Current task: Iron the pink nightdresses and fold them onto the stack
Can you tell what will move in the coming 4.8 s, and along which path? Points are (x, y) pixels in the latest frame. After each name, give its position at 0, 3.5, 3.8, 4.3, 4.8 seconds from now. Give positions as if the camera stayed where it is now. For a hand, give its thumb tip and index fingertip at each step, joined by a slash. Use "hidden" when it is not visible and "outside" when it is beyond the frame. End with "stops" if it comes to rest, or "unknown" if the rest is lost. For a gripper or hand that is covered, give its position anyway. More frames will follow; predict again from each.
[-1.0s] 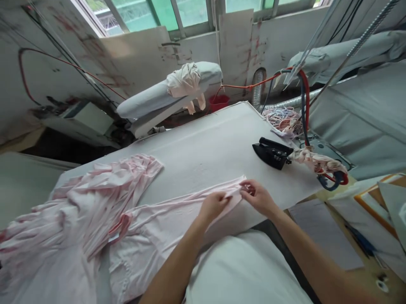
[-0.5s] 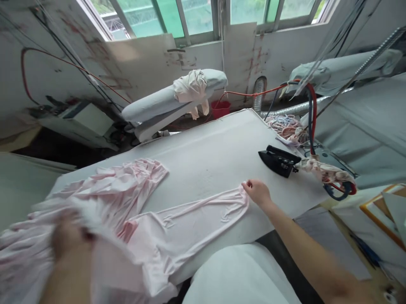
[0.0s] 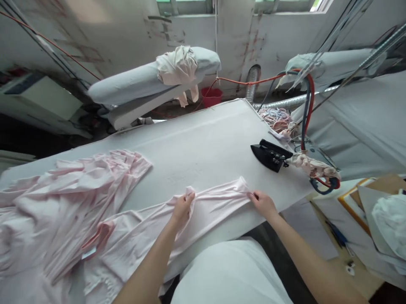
pink nightdress with ruffled heart: (149, 241) (177, 153) (189, 157) (191, 155) (193, 172)
left hand: (197, 192)/(195, 200) (117, 162)/(139, 164) (141, 201)/(145, 199) (138, 204)/(140, 199) (117, 265)/(125, 252)
right hand: (247, 197)/(250, 203) (227, 115)/(221, 117) (244, 172)/(242, 163) (252, 161)/(253, 152) (265, 182)/(263, 187)

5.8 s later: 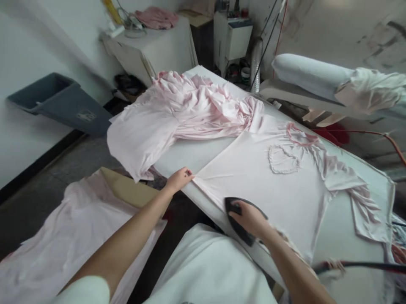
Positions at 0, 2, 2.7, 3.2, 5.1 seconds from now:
pink nightdress with ruffled heart: (270, 177) (239, 198) (251, 200) (260, 204) (262, 200)
black steam iron: (243, 220) (379, 271) stops
left hand: (193, 177)/(190, 177) (244, 150)/(244, 150) (283, 180)/(277, 180) (280, 184)/(277, 185) unknown
right hand: (231, 215)/(231, 206) (247, 155)/(243, 156) (286, 190)/(286, 192) (320, 247)/(319, 240) (274, 190)/(271, 188)

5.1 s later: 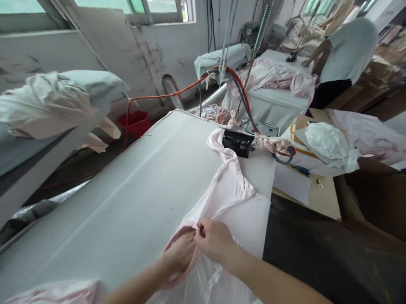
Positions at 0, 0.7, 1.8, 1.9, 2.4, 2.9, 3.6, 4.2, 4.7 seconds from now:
pink nightdress with ruffled heart: (216, 249) (216, 247) (226, 255) (223, 254) (224, 245) (221, 243) (222, 247) (225, 253) (223, 265)
right hand: (200, 232)/(198, 232) (223, 229)/(215, 210) (212, 184)/(211, 180) (216, 179)/(219, 173) (214, 159)/(216, 155) (215, 167)/(219, 164) (228, 211)/(215, 196) (223, 236)/(214, 212) (221, 227)/(218, 207)

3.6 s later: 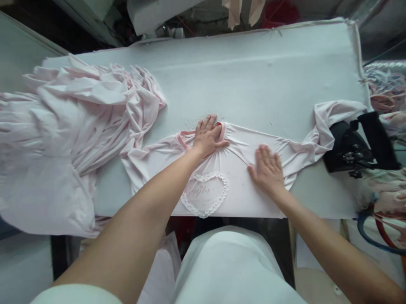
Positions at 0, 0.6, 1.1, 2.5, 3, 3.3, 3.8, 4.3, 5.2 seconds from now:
pink nightdress with ruffled heart: (214, 173) (212, 177) (205, 178) (212, 171) (211, 176) (204, 179) (197, 180) (191, 179) (176, 178)
black steam iron: (357, 145) (357, 145) (357, 145) hidden (252, 170) (233, 149) (224, 135) (217, 134) (194, 143)
left hand: (228, 141)/(222, 125) (226, 141)/(221, 127) (226, 141)/(220, 126) (227, 135)/(222, 127) (225, 131)/(221, 126) (222, 118)/(217, 121) (155, 140)/(153, 138) (166, 128)/(170, 132) (131, 151)/(136, 153)
right hand: (244, 167)/(252, 148) (222, 170)/(237, 153) (228, 165)/(243, 156) unknown

